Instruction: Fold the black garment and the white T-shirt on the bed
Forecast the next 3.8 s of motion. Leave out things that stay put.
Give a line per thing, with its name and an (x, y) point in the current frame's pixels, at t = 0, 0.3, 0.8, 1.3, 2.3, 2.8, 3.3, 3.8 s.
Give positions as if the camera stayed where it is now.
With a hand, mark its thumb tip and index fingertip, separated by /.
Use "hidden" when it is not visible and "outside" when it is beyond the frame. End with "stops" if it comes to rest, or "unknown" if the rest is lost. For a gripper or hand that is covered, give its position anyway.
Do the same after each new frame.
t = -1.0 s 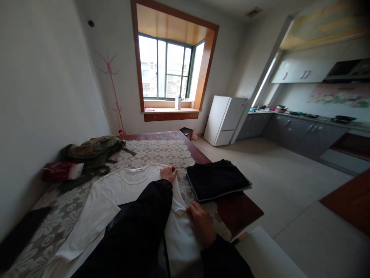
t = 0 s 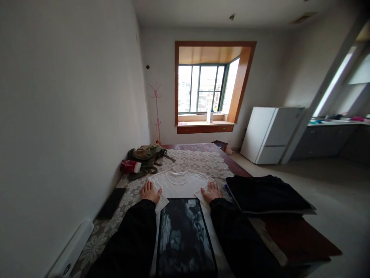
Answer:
left hand: (159, 190)/(152, 183) (159, 188)/(151, 182) (160, 188)/(152, 181) (161, 192)/(160, 185) (150, 183)/(152, 183) (147, 180)/(148, 181) (151, 203)/(155, 198) (157, 207)/(157, 199)
right hand: (203, 189)/(210, 183) (201, 188)/(210, 182) (196, 189)/(207, 180) (203, 189)/(202, 182) (165, 201)/(167, 201) (167, 195)/(168, 195) (164, 208)/(164, 197) (205, 193)/(207, 186)

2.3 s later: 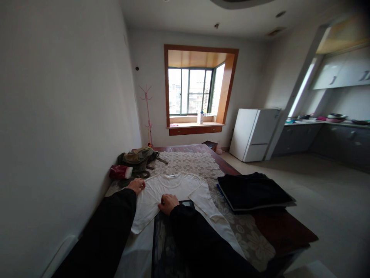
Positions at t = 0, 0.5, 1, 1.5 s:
white T-shirt with dark print: (176, 218) (176, 216) (177, 224) (176, 229)
left hand: (142, 188)/(145, 188) (140, 185)/(140, 186) (145, 209)/(148, 204) (151, 212)/(150, 204)
right hand: (159, 205)/(161, 205) (161, 199)/(162, 199) (158, 213)/(158, 202) (198, 194)/(201, 186)

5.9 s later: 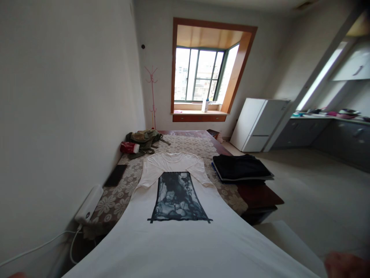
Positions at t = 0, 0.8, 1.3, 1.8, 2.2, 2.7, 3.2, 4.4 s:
white T-shirt with dark print: hidden hidden (176, 186) (175, 178) (174, 178) (176, 179) (173, 178) (175, 186)

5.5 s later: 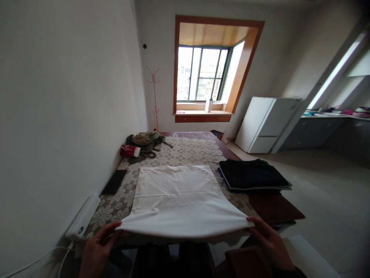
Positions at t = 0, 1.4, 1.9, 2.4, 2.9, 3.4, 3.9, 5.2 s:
white T-shirt with dark print: (179, 199) (175, 188) (179, 189) (176, 188) (177, 187) (176, 189) (176, 189) (177, 178)
right hand: (250, 228)/(247, 220) (211, 171)/(210, 171) (218, 192)/(218, 180) (209, 189)/(204, 182) (179, 184)/(180, 175) (202, 182)/(205, 175) (192, 182)/(193, 173) (185, 179)/(187, 172)

